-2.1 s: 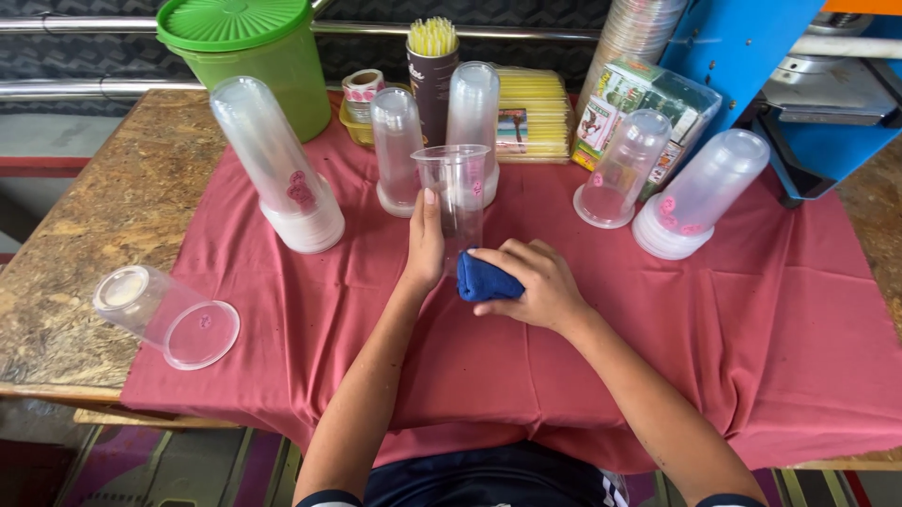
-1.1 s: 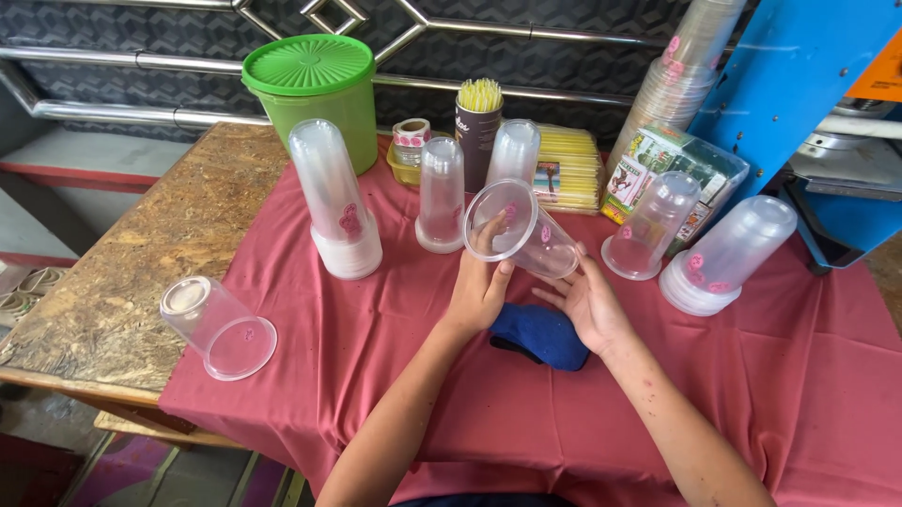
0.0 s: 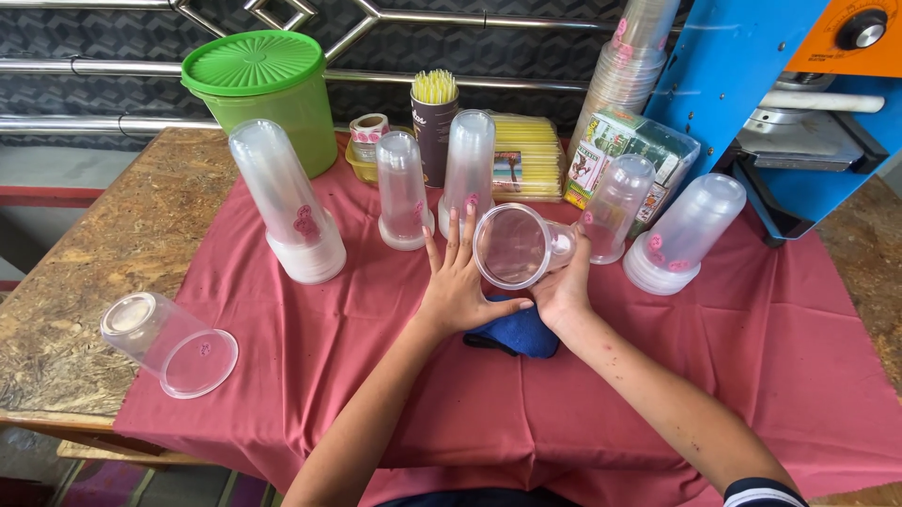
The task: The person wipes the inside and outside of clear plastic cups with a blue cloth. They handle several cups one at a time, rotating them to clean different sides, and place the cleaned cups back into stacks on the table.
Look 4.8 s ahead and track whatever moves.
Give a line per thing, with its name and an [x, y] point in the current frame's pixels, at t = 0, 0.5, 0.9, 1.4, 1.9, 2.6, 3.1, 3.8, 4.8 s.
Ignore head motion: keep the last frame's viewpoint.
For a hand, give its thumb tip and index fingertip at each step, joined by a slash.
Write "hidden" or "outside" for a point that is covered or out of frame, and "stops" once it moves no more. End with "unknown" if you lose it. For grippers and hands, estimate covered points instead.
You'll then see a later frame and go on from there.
clear plastic cup with pink sticker: [524, 246] [512, 261] [490, 258] [482, 245] [478, 247] [470, 225] [468, 225] [467, 224] [462, 228]
left hand: [529, 307]/[490, 219] [529, 310]/[492, 210] [524, 298]/[499, 218] [514, 286]/[492, 220] [510, 290]/[489, 223] [489, 266]/[482, 211] [487, 264]/[484, 213] [488, 260]/[484, 216] [447, 235]/[471, 210]
right hand: [579, 216]/[546, 225] [568, 231]/[538, 245] [544, 237]/[526, 247] [543, 244]/[518, 256] [542, 245]/[513, 250] [529, 248]/[492, 257] [527, 246]/[491, 256] [526, 246]/[491, 254] [488, 267]/[469, 274]

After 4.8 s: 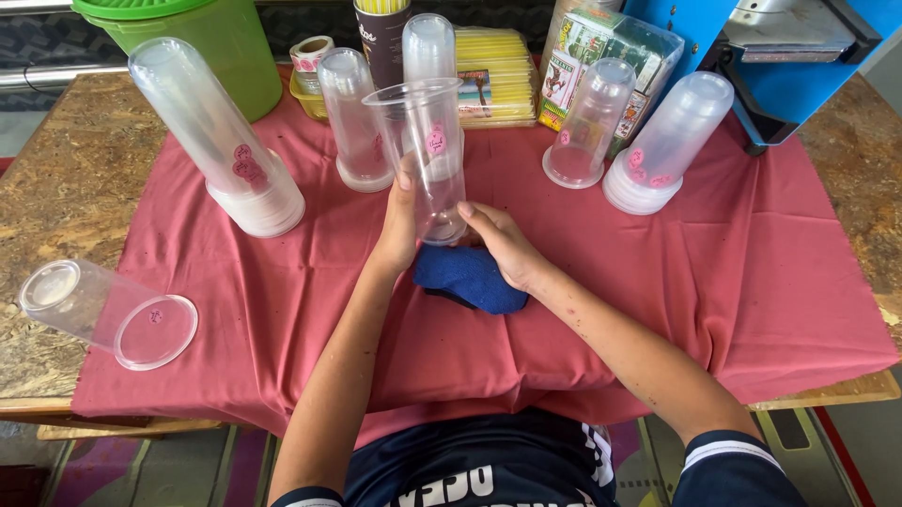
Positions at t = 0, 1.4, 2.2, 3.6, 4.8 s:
clear plastic cup with pink sticker: [426, 162] [426, 156] [459, 149] [463, 141] [430, 149]
left hand: [407, 169]/[434, 139] [386, 167]/[439, 152] [427, 166]/[451, 163] [429, 166]/[449, 155] [458, 197]/[460, 185]
right hand: [460, 204]/[440, 214] [458, 209]/[447, 204] [479, 189]/[450, 197] [485, 191]/[467, 180] [471, 203]/[498, 165]

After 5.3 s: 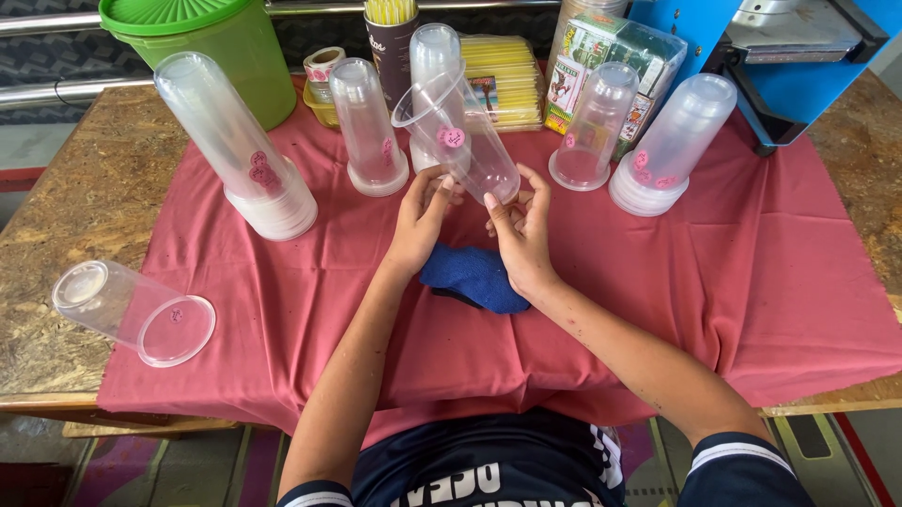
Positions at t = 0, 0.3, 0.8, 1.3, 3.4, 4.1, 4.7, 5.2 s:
clear plastic cup with pink sticker: [459, 138] [450, 145] [449, 142] [418, 111] hidden hidden hidden hidden
short stack of clear cups: [366, 127] [366, 127] [366, 127] [366, 127] [366, 127] [374, 124] [395, 129] [418, 138]
taller stack of clear cups: [437, 89] [437, 89] [437, 89] [437, 89] [437, 89] [437, 89] [483, 90] [498, 101]
left hand: [451, 182]/[456, 169] [453, 177]/[454, 170] [453, 181]/[446, 162] [376, 176]/[363, 159] [330, 185]/[212, 185] [410, 174]/[335, 138] [417, 177]/[367, 139] [444, 189]/[390, 141]
right hand: [493, 196]/[522, 165] [484, 200]/[514, 167] [504, 184]/[507, 165] [477, 140]/[501, 94] unknown

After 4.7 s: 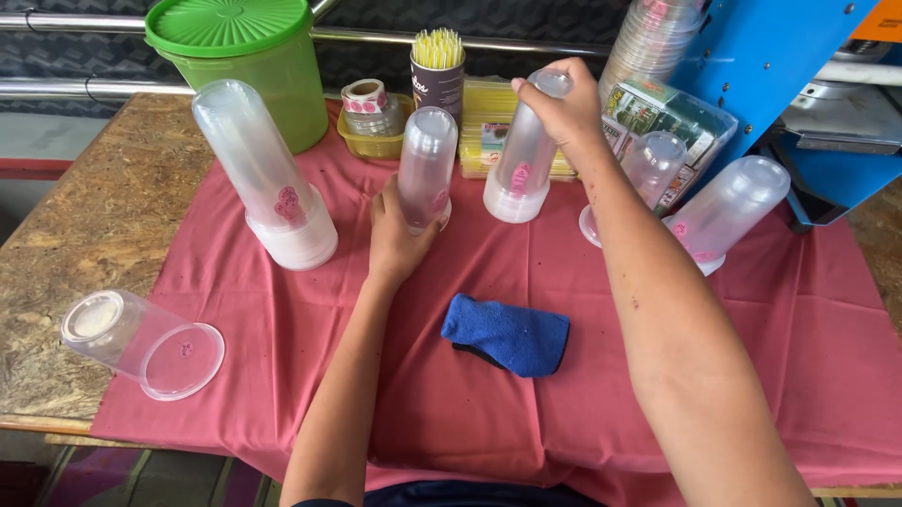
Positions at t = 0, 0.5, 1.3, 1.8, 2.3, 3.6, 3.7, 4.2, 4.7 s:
clear plastic cup with pink sticker: hidden hidden hidden [497, 187] [503, 193] [546, 244] [528, 261] [501, 262] [531, 238]
short stack of clear cups: [426, 169] [451, 183] [468, 190] [490, 202] [504, 207] [466, 194] [474, 199] [499, 173] [505, 192]
taller stack of clear cups: [527, 148] [541, 161] [566, 179] [577, 168] stops
left hand: [443, 220]/[396, 175] [472, 238]/[421, 183] [484, 249]/[434, 189] [499, 270]/[444, 193] [505, 274]/[457, 190] [481, 251]/[449, 196] [477, 248]/[443, 194] [495, 227]/[465, 183] [492, 295]/[467, 212]
right hand: [511, 84]/[539, 78] [517, 101]/[545, 80] [537, 135]/[563, 87] [471, 210]/[509, 176] [473, 215]/[501, 191] [524, 278]/[581, 213] [504, 299]/[529, 218] [503, 297]/[497, 236] [528, 247]/[522, 227]

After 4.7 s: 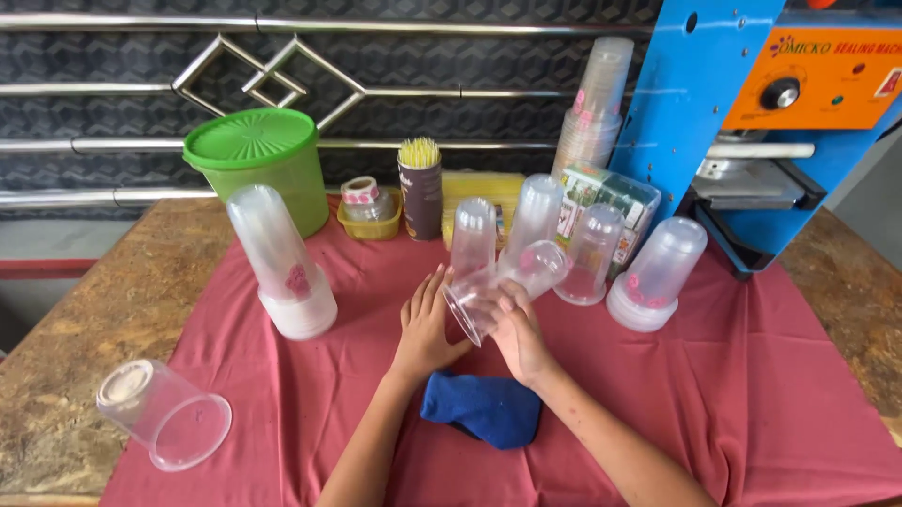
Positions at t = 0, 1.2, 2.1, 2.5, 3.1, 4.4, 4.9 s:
blue cloth: [481, 408] [479, 403] [500, 317] [504, 288] [494, 309] [464, 327] [465, 326]
clear plastic cup with pink sticker: [507, 290] [428, 284] [417, 301] [447, 323] [453, 330] [447, 323] [447, 323]
left hand: [478, 345]/[452, 272] [380, 265]/[416, 253] [374, 265]/[425, 279] [419, 272]/[462, 295] [435, 273]/[475, 299] [426, 274]/[436, 289] [428, 274]/[435, 289]
right hand: [505, 298]/[500, 282] [442, 419]/[425, 358] [490, 309]/[504, 273] [506, 295]/[511, 268] [493, 310]/[507, 280] [462, 330]/[470, 285] [462, 330]/[472, 286]

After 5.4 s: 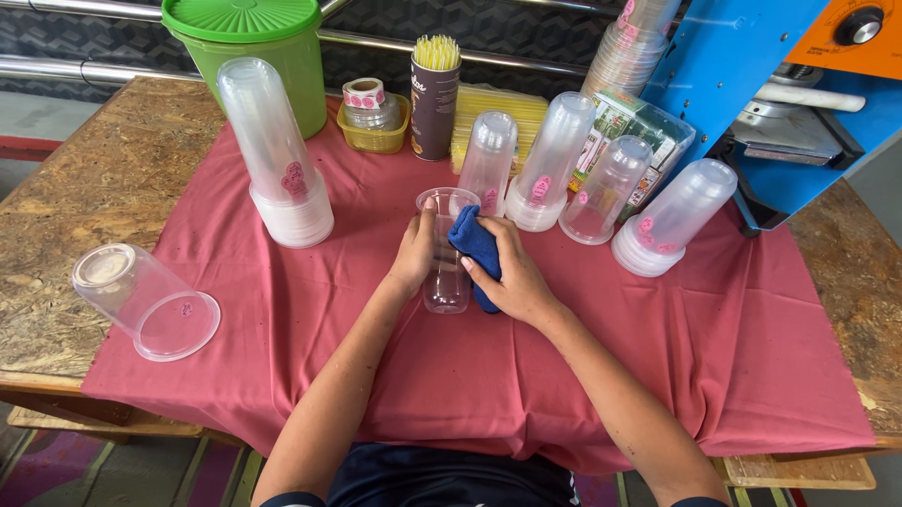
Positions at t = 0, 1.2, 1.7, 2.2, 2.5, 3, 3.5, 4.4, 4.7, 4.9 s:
blue cloth: [476, 253] [457, 273] [490, 239] [488, 240] [473, 252] [442, 285] [473, 249] [460, 267] [459, 270] [464, 259]
clear plastic cup with pink sticker: [447, 252] [454, 255] [460, 274] [458, 273] [456, 263] [429, 235] [451, 259] [447, 253] stops
left hand: [434, 195]/[440, 215] [450, 203]/[453, 222] [468, 221]/[463, 229] [465, 214]/[461, 228] [439, 204]/[446, 225] [401, 189]/[428, 200] [447, 199]/[458, 214] [442, 194]/[471, 206] [420, 189]/[470, 203] [437, 199]/[470, 210]
right hand: [464, 261]/[475, 217] [456, 291]/[451, 254] [486, 255]/[493, 221] [483, 256]/[490, 223] [468, 270]/[474, 234] [444, 304]/[435, 268] [471, 272]/[473, 232] [455, 287]/[460, 247] [454, 290]/[456, 251] [459, 283]/[464, 243]

